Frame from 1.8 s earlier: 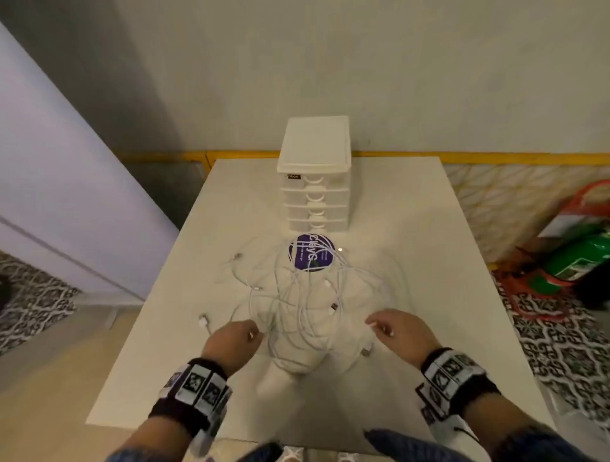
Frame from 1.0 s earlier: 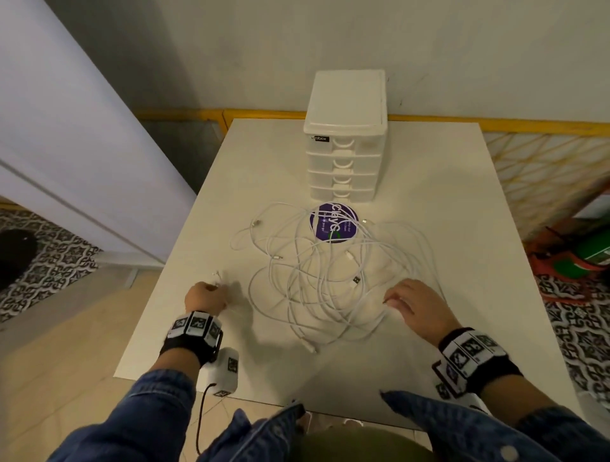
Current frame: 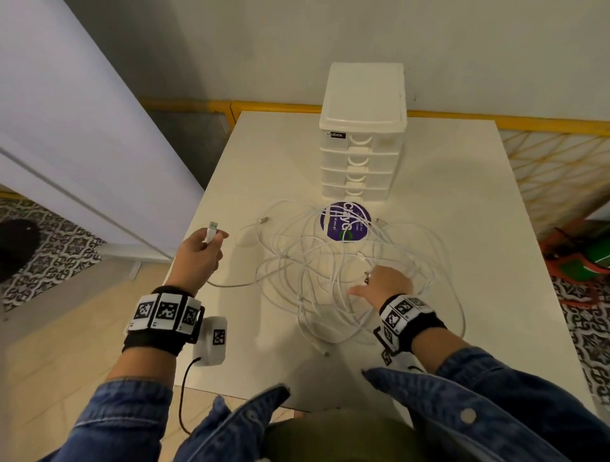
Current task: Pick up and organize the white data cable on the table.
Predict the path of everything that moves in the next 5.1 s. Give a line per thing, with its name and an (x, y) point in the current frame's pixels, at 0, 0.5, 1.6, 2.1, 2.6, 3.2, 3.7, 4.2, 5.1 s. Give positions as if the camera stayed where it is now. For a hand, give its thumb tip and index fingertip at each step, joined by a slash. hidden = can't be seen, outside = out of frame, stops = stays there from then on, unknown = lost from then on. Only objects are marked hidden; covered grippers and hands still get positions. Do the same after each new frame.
bunch of white data cables: (329, 276) (322, 272) (335, 253) (336, 258) (339, 264) (350, 261) (353, 267) (355, 259) (362, 251)
left hand: (218, 234)/(228, 237) (238, 246)/(236, 254) (263, 211)/(260, 208) (281, 227)/(275, 196) (326, 184)/(318, 193) (346, 179)/(355, 188) (370, 196)/(372, 199) (363, 187)/(357, 187) (331, 132)/(342, 145)
right hand: (349, 287)/(373, 281) (362, 257)/(371, 254) (377, 204)/(370, 204) (377, 209)/(372, 204) (386, 199)/(374, 175) (354, 217)/(357, 222) (357, 217)/(370, 217) (358, 224)/(355, 240) (344, 234)/(333, 238)

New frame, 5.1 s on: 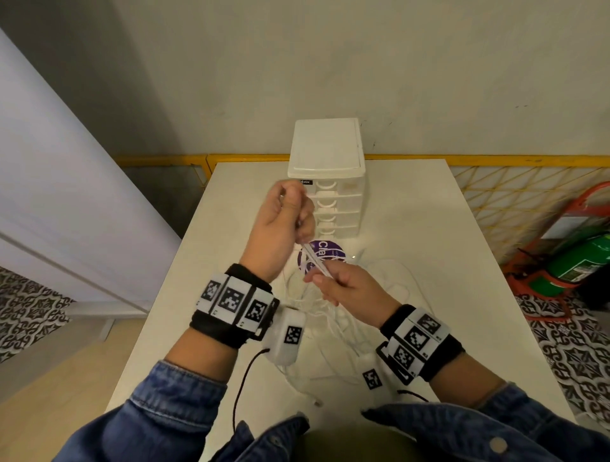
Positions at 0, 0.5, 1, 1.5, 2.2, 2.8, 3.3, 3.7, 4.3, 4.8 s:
bunch of white data cables: (332, 291) (337, 294) (349, 285) (339, 262) (351, 248) (354, 255) (339, 270) (330, 277) (340, 281) (327, 266)
left hand: (294, 185)/(305, 195) (278, 239)/(267, 233) (325, 240)/(315, 268) (275, 142)/(300, 163) (274, 149)/(290, 173) (315, 208)/(318, 233) (263, 143)/(281, 157) (243, 159)/(260, 167) (338, 229)/(316, 246) (304, 202)/(288, 226)
right hand: (315, 275)/(306, 279) (342, 251)/(334, 261) (357, 231)/(350, 239) (334, 259)/(335, 269) (345, 269)/(363, 230) (367, 197)/(363, 199) (324, 267)/(322, 271) (316, 276)/(305, 277) (340, 253)/(341, 243) (343, 256)/(340, 251)

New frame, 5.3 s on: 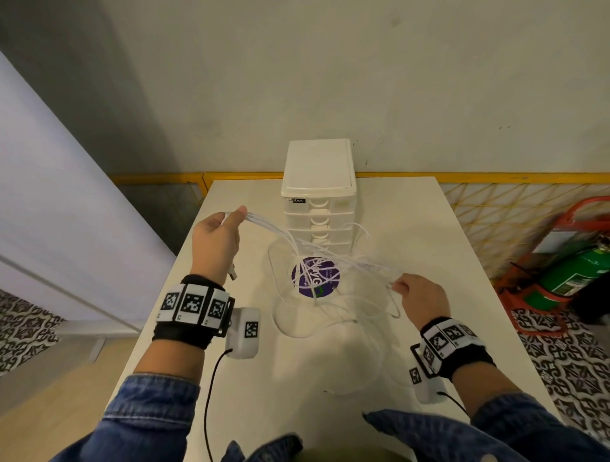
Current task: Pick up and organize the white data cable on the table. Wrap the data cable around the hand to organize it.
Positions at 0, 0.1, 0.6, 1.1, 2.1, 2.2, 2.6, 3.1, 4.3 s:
bunch of white data cables: (319, 271) (322, 272) (322, 273) (318, 262) (334, 267) (327, 268) (317, 264) (305, 276) (320, 275)
left hand: (243, 208)/(233, 234) (245, 209)/(236, 235) (314, 225)/(291, 250) (258, 195)/(251, 228) (308, 230)/(300, 268) (306, 218)/(312, 254) (253, 176)/(273, 190) (225, 183)/(241, 194) (276, 219)/(266, 245)
right hand: (399, 282)/(397, 288) (401, 293)/(401, 298) (331, 256)/(330, 238) (351, 294)/(346, 288) (351, 219)/(340, 219) (342, 227)/(331, 219) (315, 272)/(305, 270) (308, 291)/(301, 288) (337, 283)/(343, 254)

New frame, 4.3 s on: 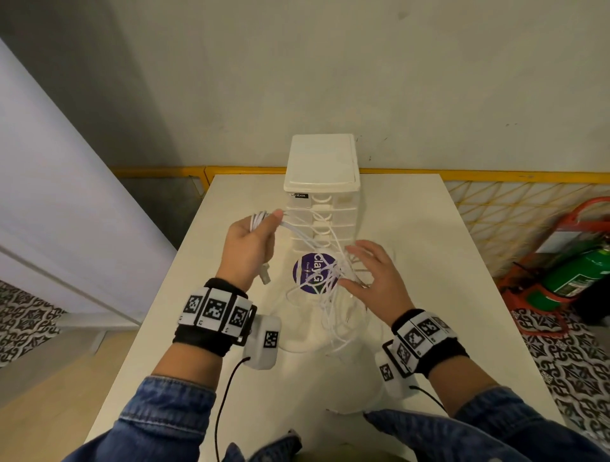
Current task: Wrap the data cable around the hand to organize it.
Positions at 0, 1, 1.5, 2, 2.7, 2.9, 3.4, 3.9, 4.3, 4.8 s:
bunch of white data cables: (322, 271) (313, 272) (318, 278) (314, 278) (311, 280) (316, 266) (337, 265) (324, 272) (330, 268) (332, 277)
left hand: (278, 214)/(268, 240) (258, 212)/(250, 232) (297, 226)/(305, 238) (294, 244)/(305, 228) (277, 249)/(286, 227) (259, 239)/(265, 220) (221, 253)/(225, 255) (279, 228)/(287, 239) (260, 217)/(265, 230) (339, 250)/(313, 275)
right hand: (339, 280)/(346, 251) (365, 276)/(361, 284) (373, 266)/(359, 252) (379, 264)/(367, 256) (325, 298)/(319, 275) (344, 266)/(339, 260) (427, 252)/(422, 258) (304, 300)/(300, 276) (341, 299)/(358, 259) (317, 261)/(306, 230)

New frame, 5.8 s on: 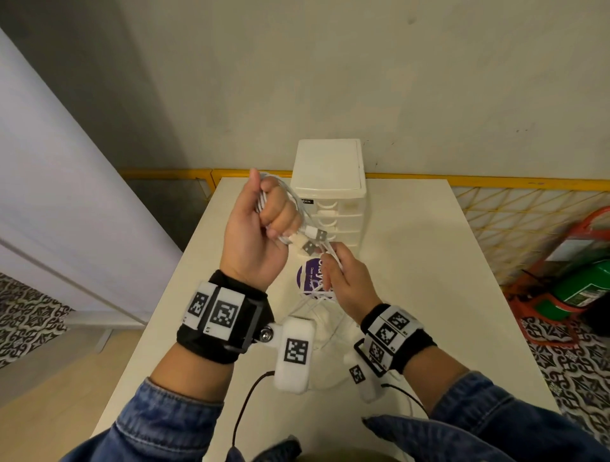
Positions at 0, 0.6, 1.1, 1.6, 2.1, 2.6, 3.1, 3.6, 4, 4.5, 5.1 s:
bunch of white data cables: (315, 257) (299, 270) (300, 275) (324, 284) (320, 290) (318, 285) (318, 278) (310, 285) (308, 293) (316, 287) (332, 278)
left hand: (260, 172)/(274, 194) (222, 171)/(245, 182) (291, 225)/(286, 249) (336, 266)/(324, 282) (300, 237)/(281, 258) (265, 229)/(252, 251) (249, 224)/(251, 240) (290, 230)/(308, 254) (308, 232)/(323, 259) (286, 251)/(279, 264) (247, 259)/(246, 274)
right hand: (324, 253)/(316, 250) (310, 287)/(310, 302) (309, 271)/(303, 275) (334, 258)/(324, 254) (336, 278)/(329, 273) (359, 264)/(353, 266) (376, 274)/(376, 276) (358, 256)/(345, 250) (304, 313)/(301, 297) (341, 272)/(338, 273) (425, 254)/(421, 251)

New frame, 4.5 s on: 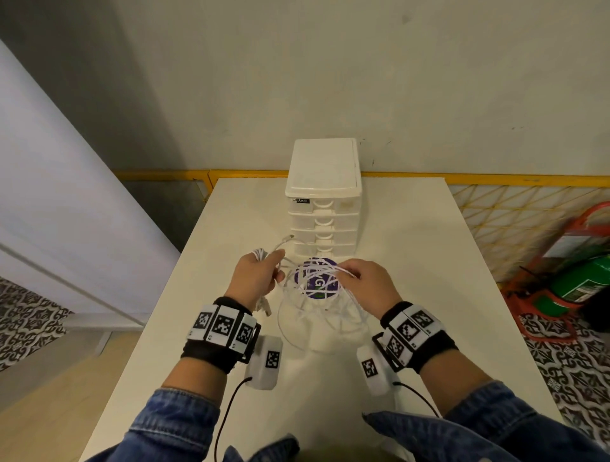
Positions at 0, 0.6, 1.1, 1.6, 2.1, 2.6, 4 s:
bunch of white data cables: (313, 286) (329, 276) (315, 279) (311, 286) (328, 269) (318, 288) (320, 284)
left hand: (282, 251)/(275, 264) (244, 259)/(243, 273) (300, 229)/(286, 250) (296, 225)/(287, 240) (233, 236)/(234, 251) (274, 244)/(266, 258) (230, 268)/(229, 288)
right hand: (337, 270)/(335, 272) (421, 252)/(417, 249) (318, 294)/(312, 269) (310, 307)/(324, 308) (403, 258)/(387, 263) (335, 292)/(313, 284) (410, 240)/(405, 240)

